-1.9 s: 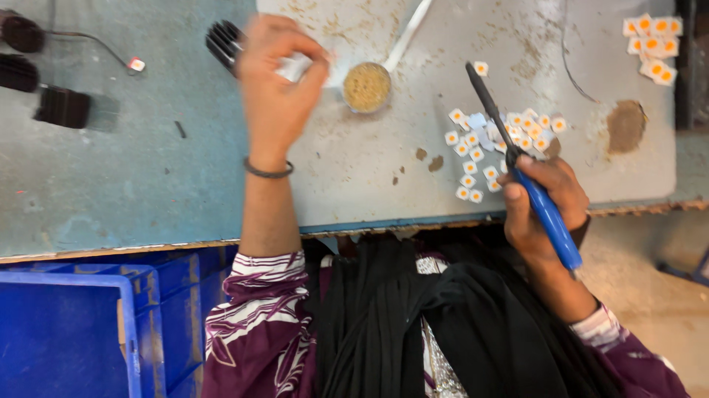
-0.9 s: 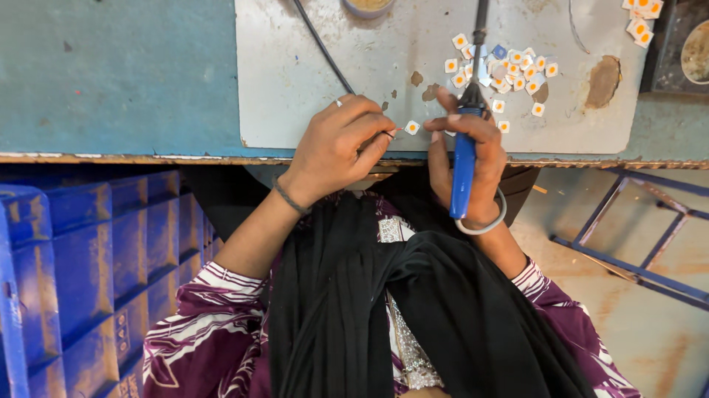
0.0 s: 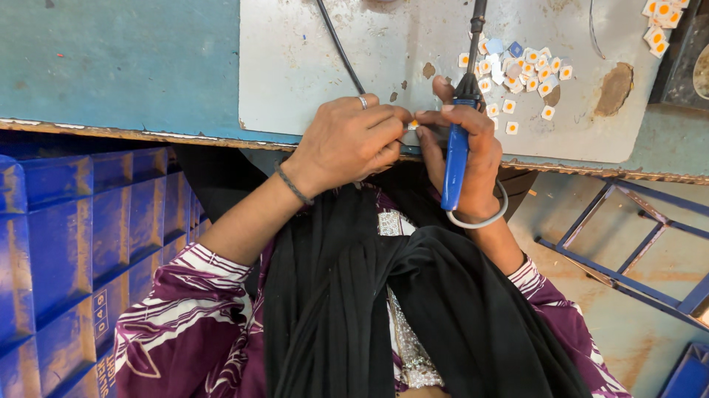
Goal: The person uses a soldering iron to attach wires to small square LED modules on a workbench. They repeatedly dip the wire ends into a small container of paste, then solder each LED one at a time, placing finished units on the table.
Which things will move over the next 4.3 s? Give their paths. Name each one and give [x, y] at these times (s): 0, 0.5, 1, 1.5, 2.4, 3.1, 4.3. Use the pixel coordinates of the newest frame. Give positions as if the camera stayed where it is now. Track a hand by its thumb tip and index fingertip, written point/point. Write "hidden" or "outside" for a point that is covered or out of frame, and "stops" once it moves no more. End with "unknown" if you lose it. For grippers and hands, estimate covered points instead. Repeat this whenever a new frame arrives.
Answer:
blue-handled soldering iron: [465, 105] [551, 135] [537, 178] [529, 177] [530, 177] [536, 175] [556, 176]
right hand: [422, 127]/[451, 110] [553, 171]/[576, 125] [546, 175]/[543, 162] [524, 176]/[531, 164] [527, 171]/[533, 160] [540, 172]/[545, 154] [565, 173]/[566, 161]

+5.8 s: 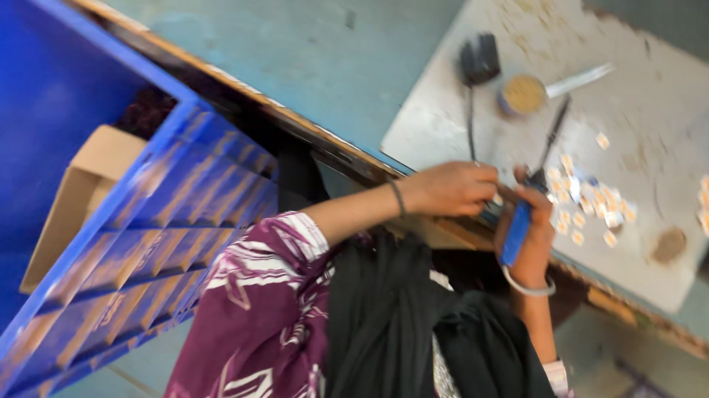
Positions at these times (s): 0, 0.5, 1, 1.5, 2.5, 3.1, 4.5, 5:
blue-handled soldering iron: [532, 193] [537, 196] [534, 206] [530, 211] [518, 218] [514, 217] [568, 252] [596, 315]
black finned lamp housing with cable: [480, 61] [467, 71] [477, 81] [473, 92] [468, 148] [469, 147] [471, 146] [470, 141]
left hand: [481, 207]/[482, 198] [495, 195]/[495, 189] [490, 215]/[510, 210] [483, 229]/[484, 217] [462, 223]/[463, 219] [469, 221]/[473, 214] [460, 213]/[467, 208] [457, 212]/[466, 206]
right hand: [514, 204]/[523, 193] [495, 207]/[525, 201] [498, 214]/[526, 205] [493, 222]/[522, 212] [486, 225]/[514, 219] [484, 219]/[510, 213] [542, 247]/[566, 241] [609, 317]/[612, 308]

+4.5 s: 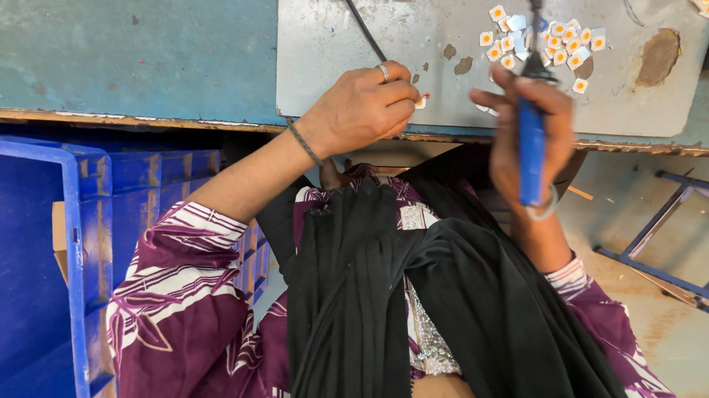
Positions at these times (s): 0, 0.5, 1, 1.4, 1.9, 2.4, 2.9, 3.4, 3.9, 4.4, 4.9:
blue-handled soldering iron: [533, 94] [602, 151] [533, 137] [522, 142] [542, 143] [639, 132] outside outside outside outside outside
black finned lamp housing with cable: [367, 33] [362, 28] [364, 26] [365, 29] [363, 27] outside outside stops
left hand: [402, 117]/[404, 108] [399, 118]/[402, 105] [405, 109]/[404, 104] [401, 110]/[403, 104] [403, 111]/[404, 104] [411, 114]/[420, 101] [413, 115]/[421, 101] [411, 114]/[418, 104] stops
right hand: [502, 105]/[524, 83] [616, 147]/[623, 130] [521, 133]/[526, 130] [502, 138]/[508, 137] [528, 136]/[533, 134] [634, 120]/[630, 121] outside outside outside outside outside

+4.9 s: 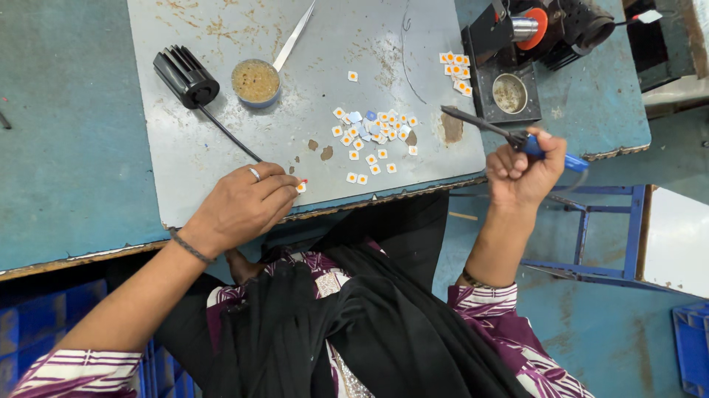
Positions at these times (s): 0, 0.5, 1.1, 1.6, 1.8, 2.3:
blue-handled soldering iron: [526, 144] [462, 162] [410, 188] [395, 188] [392, 189] [398, 191]
black finned lamp housing with cable: [186, 77] [203, 107] [237, 144] stops
right hand: [546, 133]/[534, 136] [479, 151]/[472, 157] [401, 185]/[405, 183] [382, 188]/[387, 186] stops

